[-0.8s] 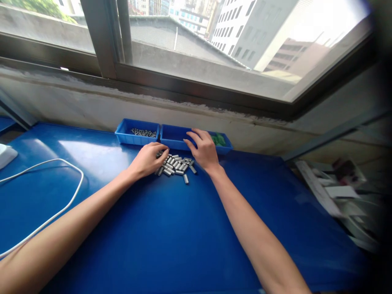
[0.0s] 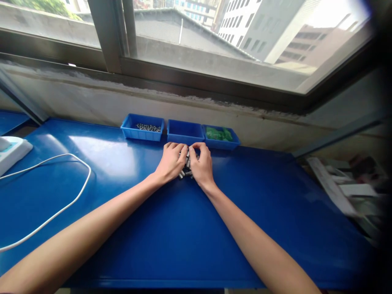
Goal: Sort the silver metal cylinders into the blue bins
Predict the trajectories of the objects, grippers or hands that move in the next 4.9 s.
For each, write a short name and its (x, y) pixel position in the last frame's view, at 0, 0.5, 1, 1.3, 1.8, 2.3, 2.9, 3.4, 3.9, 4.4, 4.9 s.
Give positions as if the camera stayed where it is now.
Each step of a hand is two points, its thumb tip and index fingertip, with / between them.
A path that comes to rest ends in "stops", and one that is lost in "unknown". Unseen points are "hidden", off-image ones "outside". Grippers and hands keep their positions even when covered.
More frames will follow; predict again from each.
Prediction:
blue plastic bin: (143, 127) (143, 127) (143, 127) (143, 127) (143, 127) (143, 127) (143, 119) (146, 132) (153, 136) (160, 139) (172, 139)
pile of small metal screws: (148, 127) (148, 127) (148, 127) (148, 127) (148, 127) (148, 127) (145, 119) (152, 135) hidden hidden hidden
left hand: (187, 147)/(190, 152) (191, 147)/(193, 149) (191, 146)/(191, 142) (190, 144)/(189, 139) (182, 141)/(185, 141) (155, 141)/(160, 142) (153, 134)/(156, 142) (162, 143)/(164, 134) unknown
right hand: (192, 148)/(191, 148) (197, 146)/(195, 149) (195, 145)/(192, 147) (195, 142)/(191, 142) (196, 142)/(193, 140) (175, 138)/(172, 135) (159, 131)/(157, 133) (178, 153)/(179, 141) (172, 165)/(170, 158) (181, 160)/(177, 147) (183, 162)/(175, 147)

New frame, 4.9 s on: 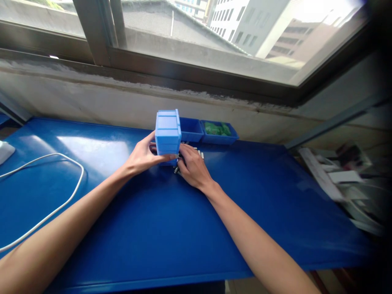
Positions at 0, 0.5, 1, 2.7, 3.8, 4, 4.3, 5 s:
blue plastic bin: (168, 136) (173, 134) (172, 134) (129, 120) (144, 125) stops
blue plastic bin: (219, 132) (219, 132) (219, 132) (219, 132) (219, 132) (219, 132) (219, 132) (225, 147)
pile of small metal screws: hidden (175, 167) (167, 163) stops
bunch of small green plastic bags: (217, 129) (217, 129) (217, 129) (217, 129) (217, 129) (217, 129) (217, 129) (225, 144)
left hand: (175, 156)/(171, 137) (174, 154)/(165, 126) (172, 151)/(160, 122) (126, 124)/(117, 116) (163, 146)/(163, 141) (172, 145)/(171, 142) (189, 150)/(190, 144) (200, 175)/(203, 159)
right hand: (181, 158)/(171, 144) (182, 158)/(172, 147) (181, 157)/(172, 148) (149, 131)/(149, 130) (205, 141)/(204, 142) (213, 140)/(212, 138) (219, 143)/(222, 138) (226, 160)/(235, 134)

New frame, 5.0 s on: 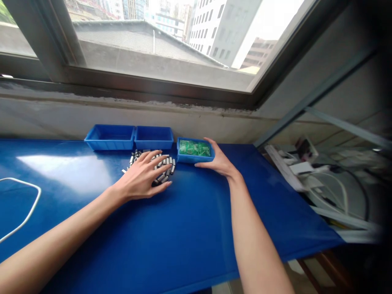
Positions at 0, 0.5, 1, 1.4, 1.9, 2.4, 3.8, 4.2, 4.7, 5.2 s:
blue plastic bin: (195, 151) (200, 157) (160, 145) (156, 144) (163, 143) (198, 140) (188, 138) stops
pile of silver metal cylinders: (164, 168) (164, 168) (164, 168) (164, 168) (164, 168) (164, 168) (164, 168) (172, 171) (164, 169) (168, 170)
bunch of small green plastic bags: (195, 148) (198, 155) (141, 150) (128, 160) (136, 172) (134, 174) (136, 172) (135, 172) (136, 166) (137, 167)
left hand: (168, 181)/(173, 165) (157, 167)/(162, 159) (130, 157)/(132, 143) (123, 157)/(130, 140) (150, 165)/(156, 151) (164, 165)/(167, 157) (155, 201)/(158, 159) (153, 192)/(155, 172) (153, 185)/(153, 169) (142, 167)/(139, 172)
right hand: (196, 164)/(204, 138) (206, 167)/(209, 137) (158, 160)/(158, 119) (148, 160)/(142, 123) (157, 160)/(148, 124) (199, 139)/(212, 120) (170, 152)/(170, 151) (162, 162)/(161, 161) (160, 173)/(160, 164) (179, 148)/(179, 155)

